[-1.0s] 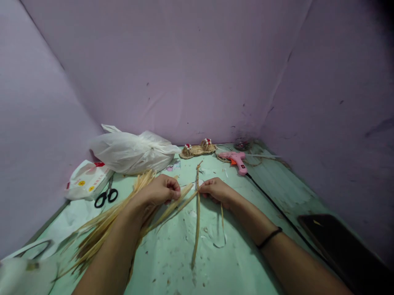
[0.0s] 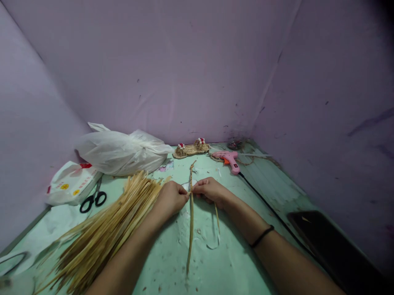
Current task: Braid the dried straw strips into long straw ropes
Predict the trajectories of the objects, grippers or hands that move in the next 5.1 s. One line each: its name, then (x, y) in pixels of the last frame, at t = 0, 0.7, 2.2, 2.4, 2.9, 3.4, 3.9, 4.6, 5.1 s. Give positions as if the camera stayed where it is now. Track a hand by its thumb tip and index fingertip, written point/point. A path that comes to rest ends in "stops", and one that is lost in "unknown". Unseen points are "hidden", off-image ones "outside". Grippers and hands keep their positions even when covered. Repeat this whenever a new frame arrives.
dried straw strip: (187, 195) (176, 237) (225, 216) (224, 213) (220, 214) (220, 208) hidden hidden hidden
left hand: (188, 197)/(187, 202) (190, 194)/(188, 197) (197, 190)/(193, 194) (197, 194)/(195, 195) (195, 195)/(197, 196) (196, 194)/(196, 195) (195, 194)/(189, 195) (196, 194)/(192, 194) (194, 196)/(195, 200)
right hand: (192, 192)/(195, 194) (193, 192)/(194, 194) (198, 191)/(197, 193) (199, 192)/(200, 195) (199, 192)/(197, 197) (200, 194)/(199, 196) (199, 195)/(199, 199) (200, 187)/(196, 186) (198, 195)/(197, 200)

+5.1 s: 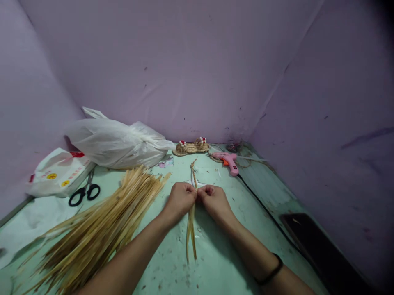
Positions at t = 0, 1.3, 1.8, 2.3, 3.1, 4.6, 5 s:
left hand: (196, 195)/(196, 198) (192, 196)/(190, 196) (193, 196)/(187, 194) (194, 197)/(191, 196) (204, 209)/(203, 212) (193, 199)/(191, 199) (192, 202)/(191, 202)
right hand: (199, 193)/(198, 199) (200, 194)/(196, 196) (195, 206)/(192, 208) (196, 191)/(197, 198) (197, 195)/(196, 195) (199, 190)/(197, 193) (198, 199)/(198, 201)

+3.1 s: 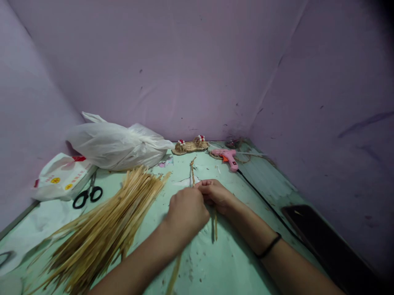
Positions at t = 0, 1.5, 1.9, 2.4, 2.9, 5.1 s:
left hand: (204, 205)/(202, 207) (192, 195)/(190, 196) (192, 198)/(190, 199) (199, 215)/(200, 211) (195, 194)/(197, 198) (194, 200)/(195, 196)
right hand: (196, 191)/(196, 191) (198, 186)/(196, 190) (198, 196)/(198, 198) (197, 197)/(197, 198) (194, 194)/(197, 197) (164, 160)/(165, 161)

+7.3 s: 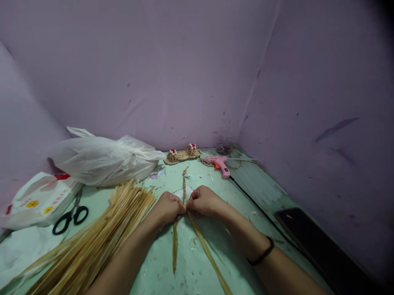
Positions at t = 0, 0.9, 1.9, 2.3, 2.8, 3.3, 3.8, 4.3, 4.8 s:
dried straw strip: (208, 252) (206, 254) outside (182, 273) (171, 269) (164, 264) (167, 270) stops
left hand: (184, 211)/(183, 215) (184, 206)/(183, 208) (196, 230)/(199, 228) (186, 205)/(190, 209) (186, 212)/(185, 214) (179, 239)/(175, 241) (177, 252)/(169, 254) (174, 262)/(168, 261) (176, 250)/(165, 255)
right hand: (192, 208)/(191, 212) (185, 205)/(188, 204) (188, 210)/(186, 209) stops

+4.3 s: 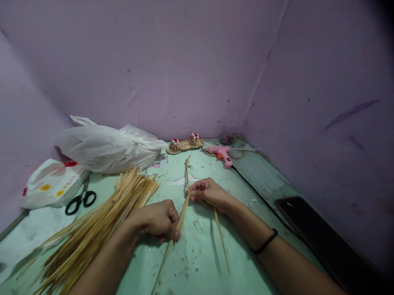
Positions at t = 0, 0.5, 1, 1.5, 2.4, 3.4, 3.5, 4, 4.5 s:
left hand: (176, 241)/(170, 240) (177, 231)/(167, 235) (168, 251)/(163, 250) (166, 245)/(161, 258) (166, 251)/(158, 265) (189, 201)/(191, 206) (188, 202)/(191, 204) (190, 201)/(188, 202) (187, 200)/(184, 202)
right hand: (190, 197)/(189, 196) (191, 196)/(190, 195) (192, 195)/(191, 195) (191, 196)/(190, 195) (190, 197)/(189, 196) (193, 198)/(192, 199) (197, 198)/(193, 199) (189, 222)/(184, 224) (191, 196)/(193, 201)

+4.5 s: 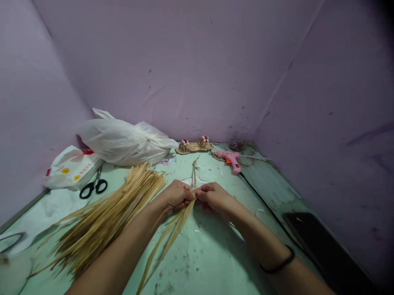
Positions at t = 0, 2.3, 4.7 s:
right hand: (198, 196)/(200, 201) (199, 199)/(198, 197) (196, 206)/(196, 206)

